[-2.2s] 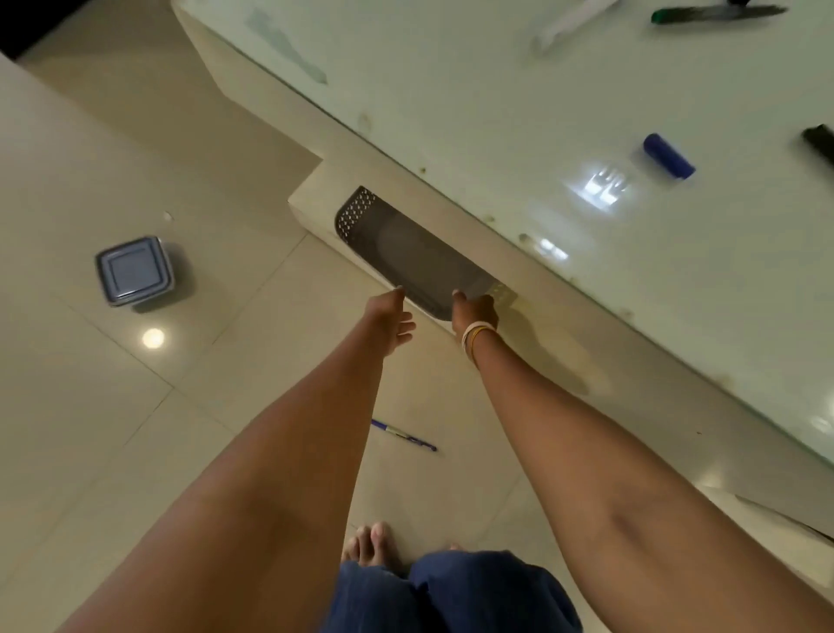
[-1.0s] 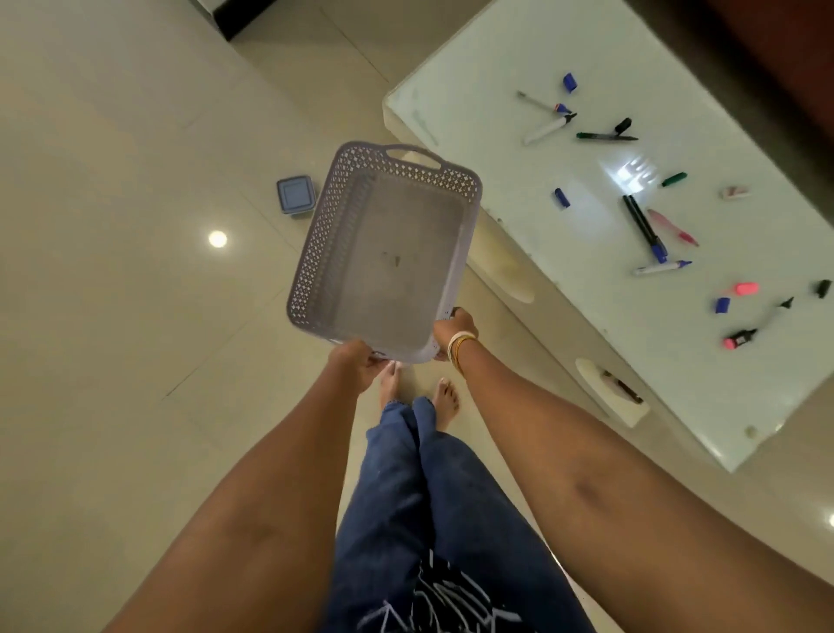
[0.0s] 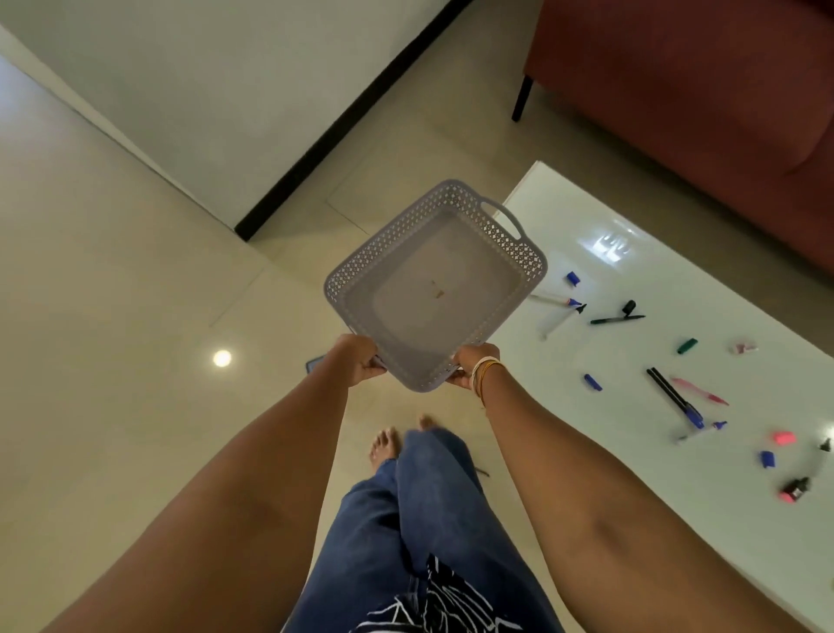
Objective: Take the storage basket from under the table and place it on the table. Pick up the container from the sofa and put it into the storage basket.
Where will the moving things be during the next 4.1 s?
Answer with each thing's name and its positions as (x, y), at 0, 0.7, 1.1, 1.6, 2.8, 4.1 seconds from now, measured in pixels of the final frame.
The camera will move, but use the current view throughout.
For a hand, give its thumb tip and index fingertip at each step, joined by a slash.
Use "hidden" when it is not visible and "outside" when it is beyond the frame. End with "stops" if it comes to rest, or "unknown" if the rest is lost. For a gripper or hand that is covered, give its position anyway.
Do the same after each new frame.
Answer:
gray perforated storage basket: (435, 285) (526, 206) (554, 225) (559, 204) (602, 168) (602, 168)
left hand: (376, 356)/(385, 353) (467, 227)/(462, 228) (486, 235)/(479, 226) (454, 206)/(446, 195) outside outside
right hand: (453, 362)/(455, 350) (515, 258)/(519, 257) (534, 256)/(532, 269) (478, 228)/(491, 233) (509, 44)/(509, 62) outside

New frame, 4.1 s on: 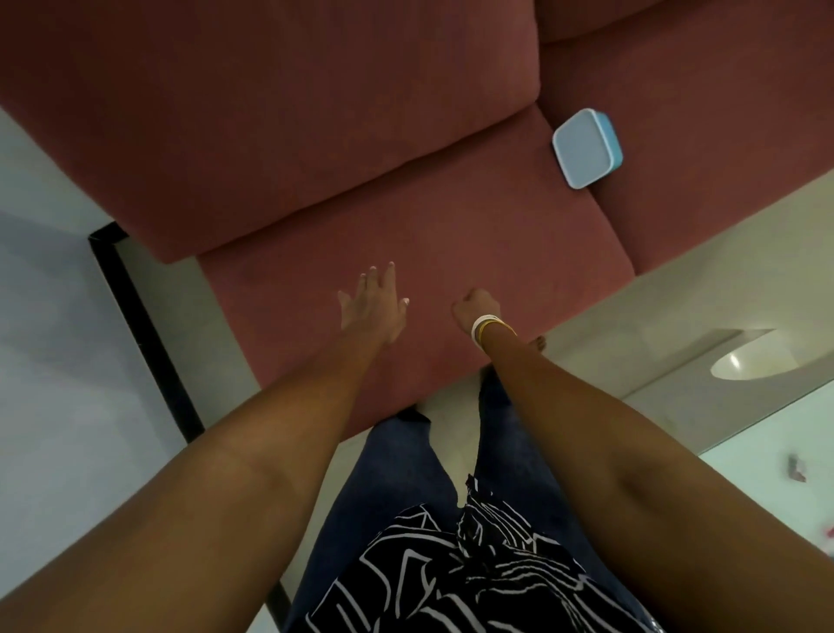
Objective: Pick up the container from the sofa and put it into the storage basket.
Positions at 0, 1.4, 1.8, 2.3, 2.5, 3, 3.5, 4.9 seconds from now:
teal container with white lid: (586, 147) (630, 174) (629, 301) (628, 482) (636, 557) (660, 622) (672, 610) hidden
left hand: (404, 297)/(387, 262) (592, 188)/(567, 210) (592, 309)/(571, 302) (597, 472)/(586, 445) (609, 539)/(604, 504) (616, 567)/(627, 537) (616, 559)/(619, 543) (800, 172)/(766, 162)
right hand: (462, 306)/(463, 307) (602, 208)/(596, 216) (606, 318)/(594, 323) (599, 494)/(585, 480) (604, 562)/(593, 543) (635, 614)/(628, 604) (644, 616)/(632, 606) outside

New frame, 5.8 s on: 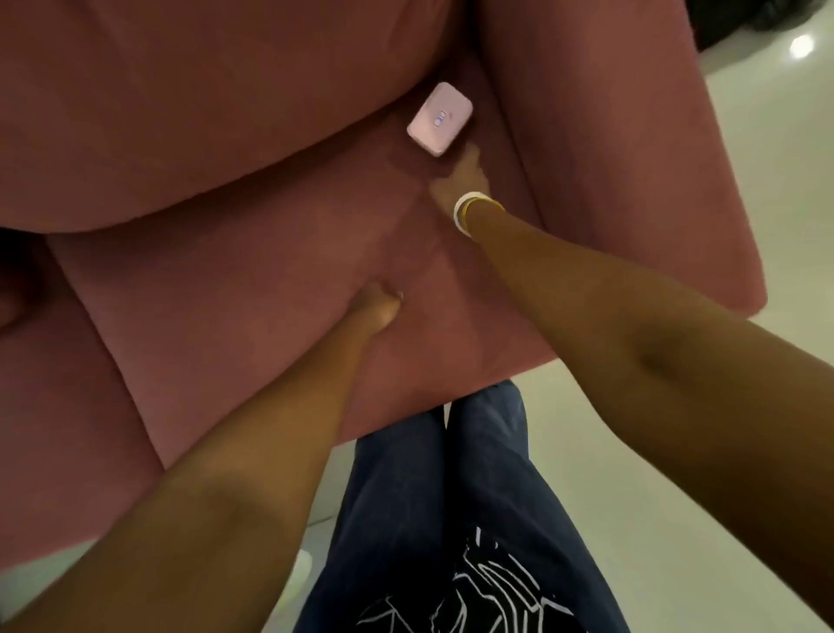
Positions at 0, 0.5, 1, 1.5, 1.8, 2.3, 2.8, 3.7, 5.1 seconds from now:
small pink container: (439, 119) (427, 132) (366, 352) (186, 577) outside outside outside outside outside
left hand: (398, 291)/(387, 281) (423, 296)/(388, 283) (349, 364)/(352, 358) (165, 615)/(179, 587) outside outside outside outside outside
right hand: (425, 182)/(466, 146) (413, 143)/(440, 116) (364, 331)/(362, 331) (174, 577)/(172, 581) outside outside outside outside outside

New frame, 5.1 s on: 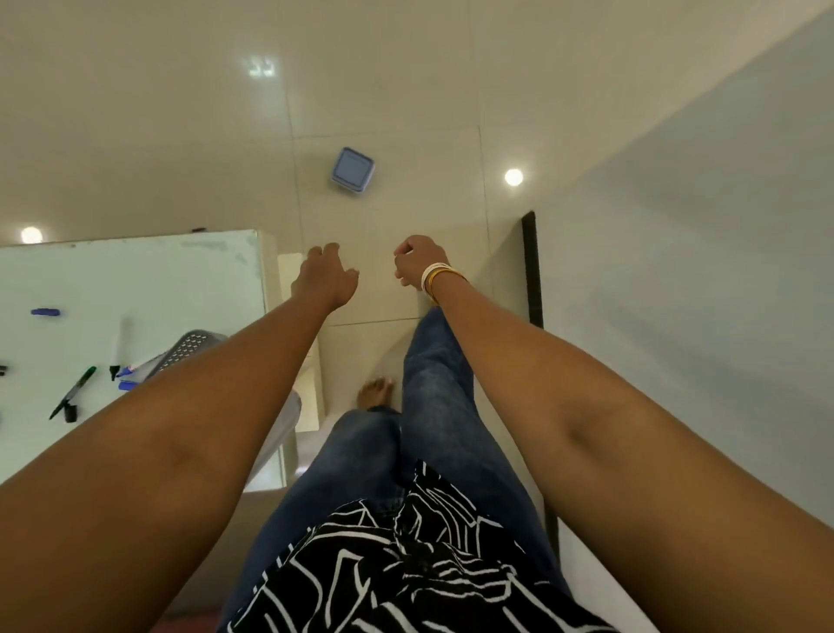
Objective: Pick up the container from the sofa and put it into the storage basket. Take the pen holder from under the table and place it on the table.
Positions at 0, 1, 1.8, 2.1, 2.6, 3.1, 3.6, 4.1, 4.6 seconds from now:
gray perforated storage basket: (195, 352) (195, 352) (195, 352) (195, 352) (195, 352) (195, 352) (195, 352) (176, 439) (196, 446)
square blue-gray container: (353, 170) (352, 168) (345, 167) (315, 196) (241, 352) (235, 443) (235, 442) (232, 450) (232, 450)
left hand: (354, 265)/(333, 243) (352, 167)/(343, 178) (338, 176)/(328, 195) (311, 219)/(297, 223) (227, 396)/(209, 388) (209, 483)/(202, 474) (218, 480)/(210, 472) (179, 416)/(173, 415) (170, 258)/(166, 280)
right hand: (403, 256)/(394, 259) (372, 163)/(374, 161) (372, 152)/(369, 145) (348, 173)/(346, 167) (272, 350)/(269, 344) (256, 448)/(270, 443) (263, 445)/(274, 438) (203, 367)/(218, 360) (160, 208)/(185, 220)

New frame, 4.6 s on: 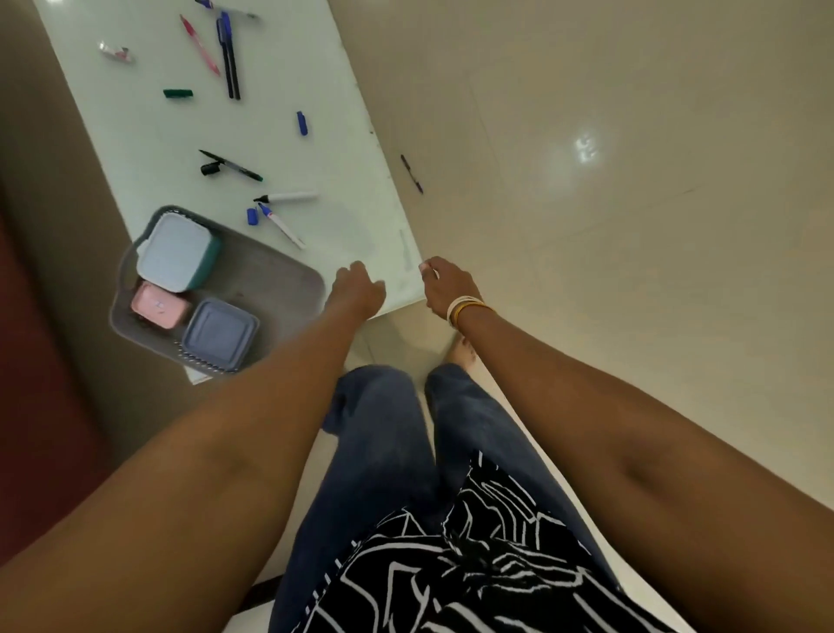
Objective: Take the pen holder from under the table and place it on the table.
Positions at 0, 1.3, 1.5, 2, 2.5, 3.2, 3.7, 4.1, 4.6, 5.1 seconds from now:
left hand: (383, 277)/(361, 266) outside outside outside outside outside outside outside outside outside
right hand: (425, 263)/(421, 275) outside outside outside outside outside outside outside outside outside

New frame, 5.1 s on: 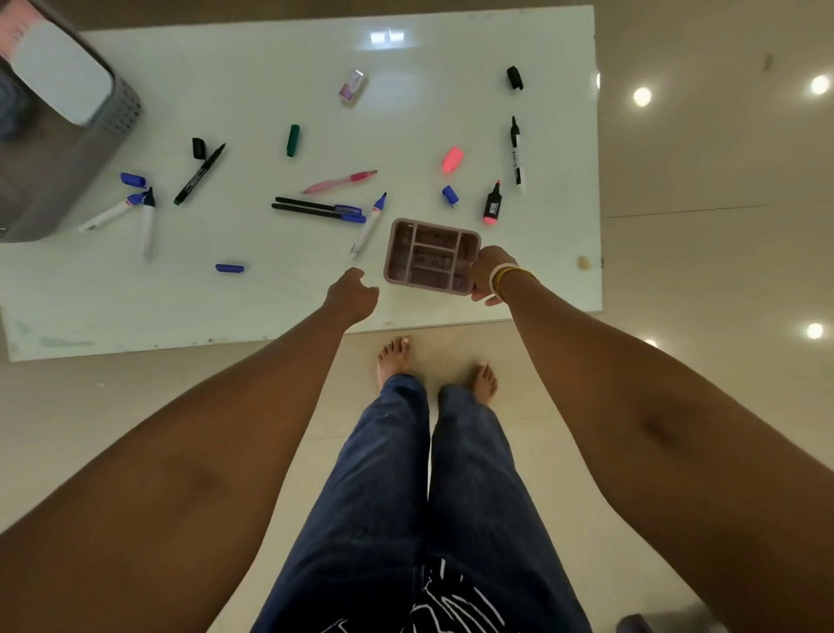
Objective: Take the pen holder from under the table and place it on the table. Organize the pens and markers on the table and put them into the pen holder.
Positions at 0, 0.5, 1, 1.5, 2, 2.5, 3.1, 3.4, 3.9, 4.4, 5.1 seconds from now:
mauve divided pen holder: (431, 257) (435, 258) (435, 258) (435, 258) (435, 258) (435, 258) (435, 258) (435, 258) (423, 246) (416, 245) (410, 238)
black-bodied pink highlighter: (493, 205) (493, 202) (490, 205) (455, 161) (423, 151) (408, 158) (422, 204) (425, 222) (426, 264) (427, 269) (422, 255)
pink highlighter cap: (452, 159) (452, 159) (455, 155) (422, 135) (400, 141) (394, 151) (418, 179) (428, 195) (427, 255) (427, 265) (427, 250)
left hand: (375, 288)/(360, 274) (414, 180)/(420, 175) (459, 161)/(451, 147) (419, 127)/(419, 136) (398, 133)/(397, 139) (396, 138)/(393, 134) (422, 168)/(419, 163) (410, 187)/(405, 177) (393, 247)/(383, 228) (397, 259)/(374, 244) (366, 227)/(351, 227)
right hand: (471, 271)/(467, 280) (497, 197)/(508, 207) (482, 199)/(497, 208) (446, 156)/(446, 158) (417, 151)/(413, 139) (412, 169)/(414, 160) (420, 182)/(425, 192) (422, 203)/(428, 194) (426, 257)/(417, 251) (424, 268)/(420, 258) (407, 212)/(394, 205)

